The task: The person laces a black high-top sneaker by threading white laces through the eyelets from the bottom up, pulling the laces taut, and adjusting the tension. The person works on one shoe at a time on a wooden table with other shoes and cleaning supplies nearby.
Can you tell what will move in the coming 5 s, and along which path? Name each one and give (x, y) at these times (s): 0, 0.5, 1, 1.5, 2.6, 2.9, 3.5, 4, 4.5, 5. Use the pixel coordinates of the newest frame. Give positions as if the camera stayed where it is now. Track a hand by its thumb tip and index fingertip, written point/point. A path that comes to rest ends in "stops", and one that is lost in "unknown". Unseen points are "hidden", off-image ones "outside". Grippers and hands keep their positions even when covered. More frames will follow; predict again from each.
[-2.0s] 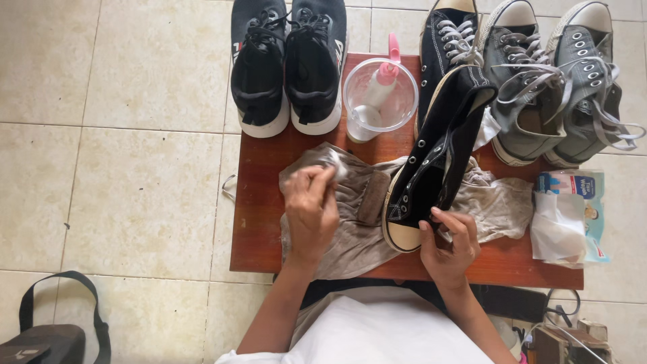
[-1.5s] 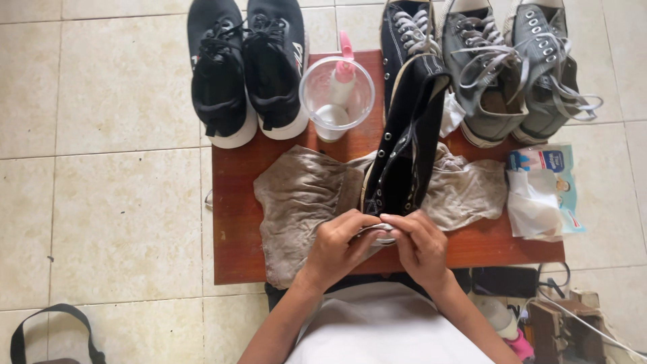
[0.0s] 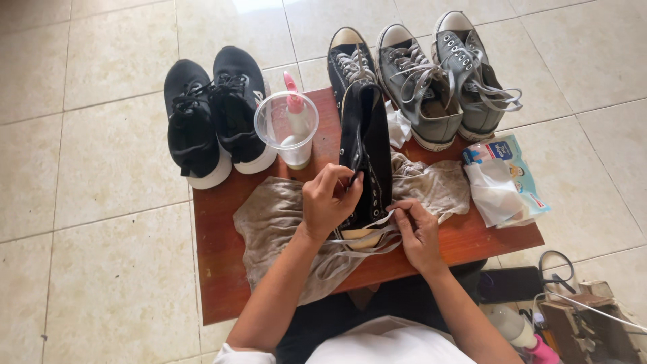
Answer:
white shoelace: (370, 231) (366, 236) (371, 235) (369, 249) (371, 240) (369, 239) (368, 241) (367, 240) stops
left hand: (358, 172)/(352, 176) (361, 187)/(363, 178) (358, 192)/(361, 190) (357, 193)/(355, 194) (357, 221)/(352, 221) (359, 224)/(354, 224) (359, 213)/(364, 211) (362, 213)/(359, 216) (363, 215)/(356, 214) (344, 212)/(339, 214)
right hand: (398, 207)/(388, 209) (393, 211)/(382, 210) (403, 209)/(392, 209) (407, 204)/(403, 210) (386, 195)/(388, 195) (381, 205)/(382, 204) (386, 210)/(385, 209) (378, 211)/(377, 206) (369, 212)/(365, 195) (373, 211)/(378, 197)

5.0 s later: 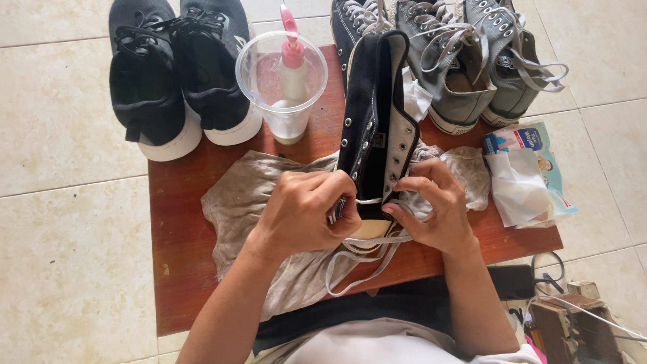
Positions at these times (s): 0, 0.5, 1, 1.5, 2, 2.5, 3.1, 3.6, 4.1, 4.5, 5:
left hand: (353, 206)/(348, 208) (358, 204)/(359, 195) (364, 200)/(348, 191) (348, 198)/(337, 192) (352, 198)/(339, 193) (342, 204)/(343, 193) (325, 207)/(322, 206) (339, 212)/(323, 213) (343, 209)/(333, 198) (336, 211)/(317, 209) (341, 210)/(330, 193)
right hand: (385, 205)/(393, 188) (374, 216)/(373, 212) (380, 202)/(377, 206) (368, 201)/(374, 208) (366, 205)/(371, 207) (356, 203)/(359, 202) (356, 201)/(352, 196) (358, 199)/(351, 196) (361, 197)/(355, 197) stops

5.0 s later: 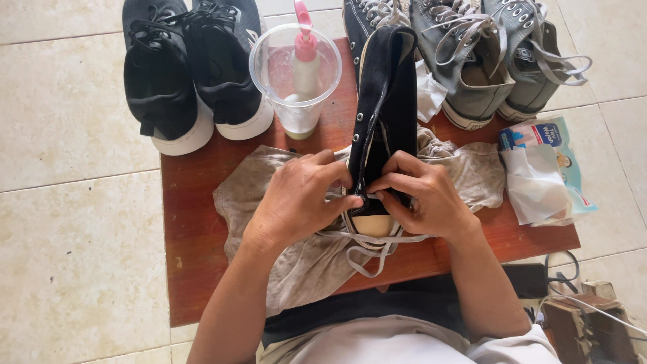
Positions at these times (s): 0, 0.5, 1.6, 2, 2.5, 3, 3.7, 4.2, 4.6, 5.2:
white shoelace: (372, 240) (371, 240) (374, 237) (374, 228) (370, 225) (386, 198) (375, 215) (375, 210) (390, 208) (404, 204)
left hand: (354, 205)/(343, 188) (353, 202)/(344, 204) (356, 202)/(344, 202) (334, 202)/(314, 207) (350, 208)/(348, 194) (351, 205)/(342, 202) (352, 199)/(348, 194) (355, 192)/(349, 192) (358, 201)/(355, 197) (358, 208)/(354, 198)
right hand: (376, 190)/(370, 191) (372, 196)/(367, 191) (371, 188)/(372, 189) (378, 185)/(373, 188) (369, 237)/(373, 216) (423, 158)/(431, 162) (394, 185)/(382, 186) (398, 182)/(396, 183) (431, 170)/(423, 183) (471, 158)/(457, 171)

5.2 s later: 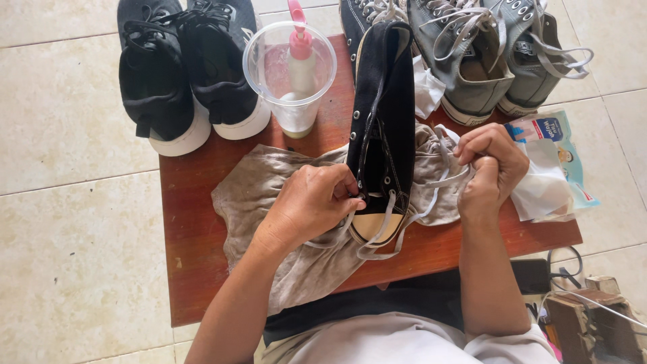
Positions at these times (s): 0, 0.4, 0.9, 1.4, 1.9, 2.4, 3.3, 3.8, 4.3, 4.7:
black high-top sneaker: (382, 131) (383, 131) (382, 131) (383, 133) (382, 132) (382, 134) (395, 148) (395, 148) (380, 138) (380, 137)
white shoelace: (404, 202) (385, 217) (377, 207) (375, 199) (373, 197) (387, 212) (444, 189) (398, 163) (397, 179) (387, 184)
left hand: (358, 206)/(354, 196) (356, 205)/(354, 195) (342, 210)/(352, 196) (353, 206)/(350, 199) (354, 204)/(347, 202) (366, 209)/(375, 206) (426, 181)/(450, 162) (374, 156)/(392, 171) (357, 206)/(337, 195) (360, 205)/(349, 201)
right hand: (472, 155)/(457, 168) (408, 183)/(388, 177) (393, 182)/(388, 181) (384, 195)/(377, 181) (384, 192)/(385, 184) (391, 202)/(389, 203) (462, 156)/(465, 134) (420, 124)/(410, 145) (379, 141)/(389, 159) (372, 154)/(383, 167)

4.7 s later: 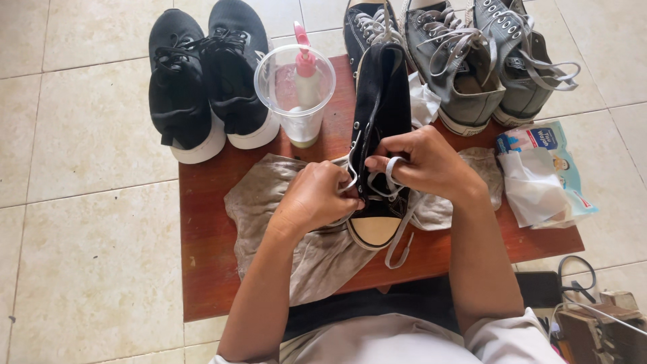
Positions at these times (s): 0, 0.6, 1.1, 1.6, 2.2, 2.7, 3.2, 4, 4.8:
white shoelace: (387, 188) (393, 201) (393, 201) (394, 202) (429, 192) (419, 194) (414, 197) (421, 147) (407, 167)
left hand: (362, 209)/(352, 206) (354, 215)/(337, 210) (360, 209)/(354, 206) (355, 219)/(344, 216) (406, 198)/(426, 202) (408, 193)/(420, 193) (409, 189)/(410, 201) (392, 180)/(408, 172) (393, 193)/(386, 160)
right hand: (372, 160)/(383, 172) (374, 168)/(381, 171) (372, 167)/(378, 169) (375, 167)/(380, 169) (484, 154)/(474, 154) (415, 180)/(400, 130) (409, 172)/(373, 133) (504, 117)/(480, 126) (439, 158)/(413, 170)

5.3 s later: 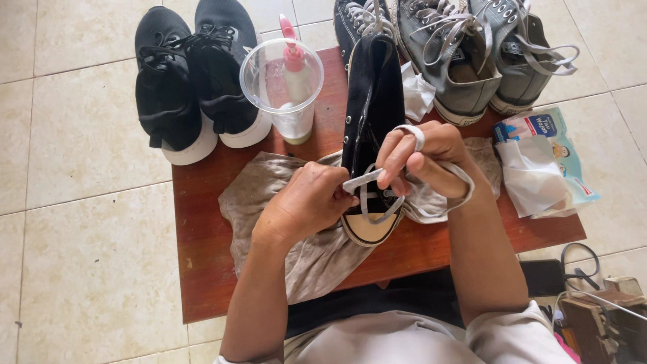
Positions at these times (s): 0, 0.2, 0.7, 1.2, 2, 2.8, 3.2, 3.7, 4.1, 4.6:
white shoelace: (384, 175) (383, 177) (376, 183) (377, 178) (384, 164) (426, 153) (394, 149) (385, 126) (391, 172) (397, 167)
left hand: (352, 206)/(340, 197) (350, 202)/(341, 196) (350, 203)/(339, 195) (349, 202)/(336, 198) (350, 208)/(340, 204) (402, 203)/(404, 167) (390, 190)/(389, 187) (354, 157)/(379, 138) (384, 178)/(363, 106) (392, 194)/(385, 108)
right hand: (412, 157)/(384, 180) (400, 157)/(377, 180) (391, 161)/(367, 180) (394, 155)/(370, 174) (413, 134)/(383, 158) (495, 145)/(455, 159) (402, 111)/(396, 108) (455, 94)/(465, 90) (425, 129)/(405, 149) (399, 168)/(396, 192)

